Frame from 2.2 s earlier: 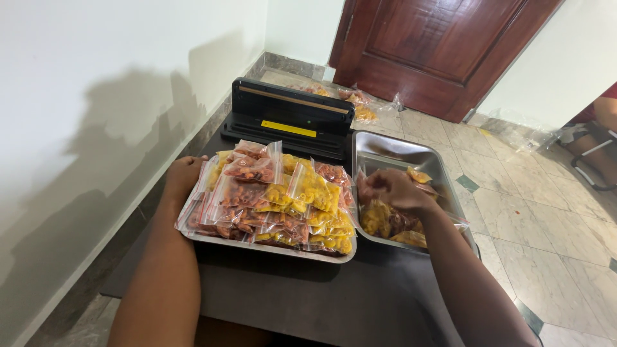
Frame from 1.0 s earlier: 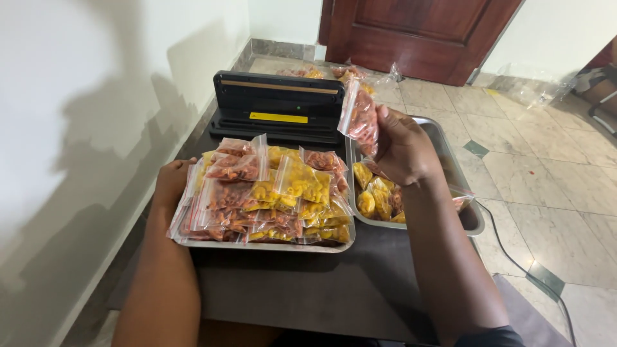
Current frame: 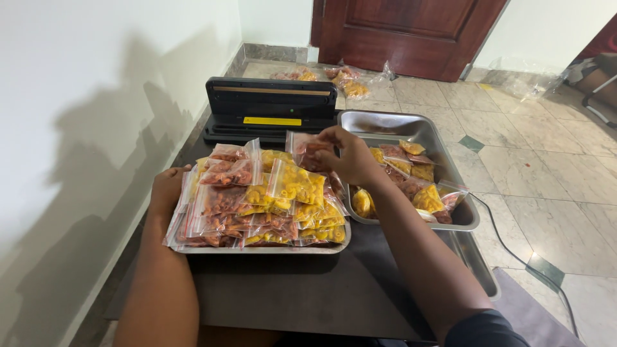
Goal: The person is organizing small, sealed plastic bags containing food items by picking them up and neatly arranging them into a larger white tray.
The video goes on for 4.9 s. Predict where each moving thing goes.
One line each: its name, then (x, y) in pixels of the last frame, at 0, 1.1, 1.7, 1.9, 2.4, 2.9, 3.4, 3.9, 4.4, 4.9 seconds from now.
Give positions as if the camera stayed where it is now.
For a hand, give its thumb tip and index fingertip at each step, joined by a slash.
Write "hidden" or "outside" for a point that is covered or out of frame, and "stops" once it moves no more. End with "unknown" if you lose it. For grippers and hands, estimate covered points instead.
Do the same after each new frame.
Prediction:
small zip bag of red snacks: (308, 150) (299, 161) stops
small zip bag of red snacks: (409, 189) (409, 189) (394, 194) (393, 195) (397, 196) (401, 192) (400, 142) (364, 113) (352, 123) (366, 137)
right hand: (321, 156)/(318, 139) (394, 178)/(400, 158) (385, 192)/(394, 178) (390, 190)/(399, 185) (402, 143)/(407, 156) (394, 179)/(396, 162) (399, 149)/(389, 129) (370, 113)/(368, 115) (351, 120)/(364, 109) (379, 100)/(368, 121)

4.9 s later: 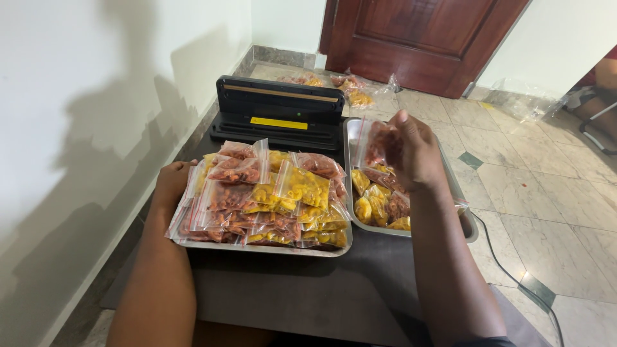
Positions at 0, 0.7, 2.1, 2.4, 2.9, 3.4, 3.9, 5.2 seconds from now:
small zip bag of red snacks: (378, 145) (383, 141) (317, 189) (320, 190) (313, 184) (322, 189) stops
small zip bag of yellow snacks: (363, 210) (363, 210) (363, 210) (363, 210) (363, 210) (363, 210) (364, 209) (386, 123)
right hand: (395, 109)/(381, 130) (376, 145)/(380, 125) (315, 201)/(311, 191) (313, 180)/(315, 176) (309, 204)/(310, 194) (327, 185)/(321, 176) (359, 203)/(358, 196) (387, 125)/(403, 111)

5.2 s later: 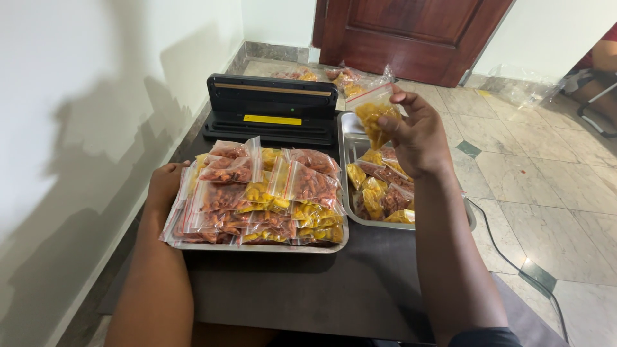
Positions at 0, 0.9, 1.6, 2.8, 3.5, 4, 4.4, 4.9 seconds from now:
small zip bag of yellow snacks: (377, 116) (387, 133) (331, 131) (316, 144) (310, 123) (338, 122) (321, 124) (310, 110)
left hand: (196, 164)/(195, 169) (191, 164)/(189, 169) (192, 152)/(199, 137) (299, 140)/(316, 76) (328, 129)/(314, 122) (335, 153)/(330, 135) (328, 147)/(327, 120) (325, 127)/(309, 85)
right hand: (378, 118)/(394, 102) (406, 114)/(404, 123) (336, 156)/(325, 146) (341, 186)/(335, 141) (344, 153)/(357, 74) (368, 128)/(393, 87) (357, 123)/(381, 87) (352, 148)/(356, 92)

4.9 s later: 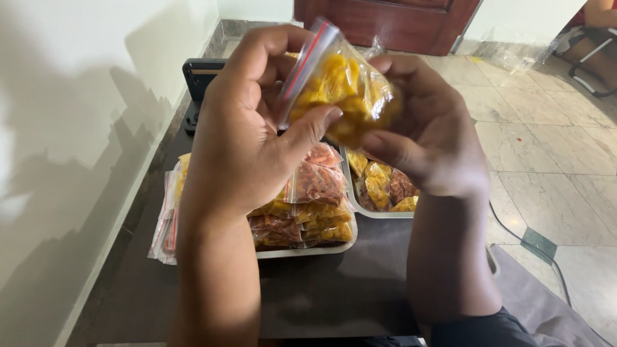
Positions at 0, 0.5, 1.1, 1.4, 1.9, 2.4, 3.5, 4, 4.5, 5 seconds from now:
small zip bag of yellow snacks: (341, 89) (357, 93) (316, 100) (278, 112) (273, 143) (276, 143) (276, 143) (276, 143) hidden hidden
small zip bag of yellow snacks: (357, 162) (357, 162) (357, 162) (357, 162) (357, 162) (357, 162) (361, 168) (368, 116) hidden hidden
left hand: (340, 109)/(317, 54) (339, 115)/(314, 40) (280, 99)/(267, 64) (243, 91)/(213, 54) (230, 88)/(199, 53) (220, 89)/(195, 59) (249, 94)/(230, 56) (373, 129)/(357, 76) (341, 141)/(346, 79) (374, 152)/(353, 76)
right hand: (374, 134)/(374, 61) (401, 86)/(436, 34) (340, 95)/(340, 88) (296, 112)/(291, 107) (291, 132)/(280, 137) (361, 146)/(356, 135) (356, 173)/(353, 171) (375, 96)/(374, 98) (436, 101)/(435, 82) (416, 129)/(441, 102)

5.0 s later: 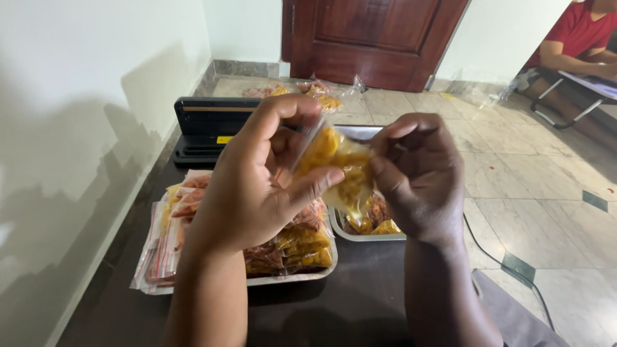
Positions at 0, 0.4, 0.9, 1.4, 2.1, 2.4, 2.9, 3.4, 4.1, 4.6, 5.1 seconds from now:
small zip bag of yellow snacks: (335, 166) (340, 154) (381, 163) (362, 176) (383, 176) (389, 175) (356, 167) (347, 183) (283, 178) (267, 189) (269, 195)
left hand: (338, 178)/(319, 118) (340, 166)/(327, 118) (339, 190)/(349, 135) (333, 179)/(333, 105) (360, 196)/(344, 199) (347, 185)/(352, 181) (333, 195)/(316, 181) (308, 196)/(323, 142) (254, 177)/(247, 156) (239, 173)/(227, 150) (233, 158)/(222, 134)
right hand: (374, 159)/(392, 138) (371, 196)/(360, 134) (362, 173)/(381, 135) (364, 192)/(350, 142) (384, 174)/(369, 159) (363, 207)/(351, 148) (360, 185)/(357, 153) (351, 177)/(372, 119) (277, 191)/(278, 167) (255, 206)/(257, 186) (281, 203)/(256, 208)

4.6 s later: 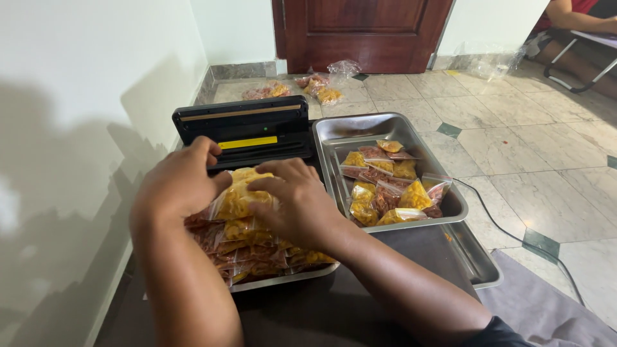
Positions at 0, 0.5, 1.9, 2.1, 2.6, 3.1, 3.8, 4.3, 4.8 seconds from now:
small zip bag of yellow snacks: (363, 202) (363, 202) (307, 159) (289, 139) (277, 143) (297, 173) (289, 151) (276, 154) (278, 177)
left hand: (230, 179)/(217, 157) (221, 164)/(209, 142) (315, 178)/(312, 162) (294, 163)/(283, 151) (279, 156)/(269, 149) (307, 176)/(283, 119) (284, 171)/(271, 170) (268, 168)/(252, 135) (251, 154)/(231, 124)
right hand: (248, 210)/(249, 190) (273, 205)/(249, 212) (326, 164)/(340, 142) (320, 167)/(321, 143) (307, 166)/(305, 163) (314, 190)/(306, 119) (303, 180)/(317, 132) (293, 150)/(304, 143) (290, 165)/(292, 153)

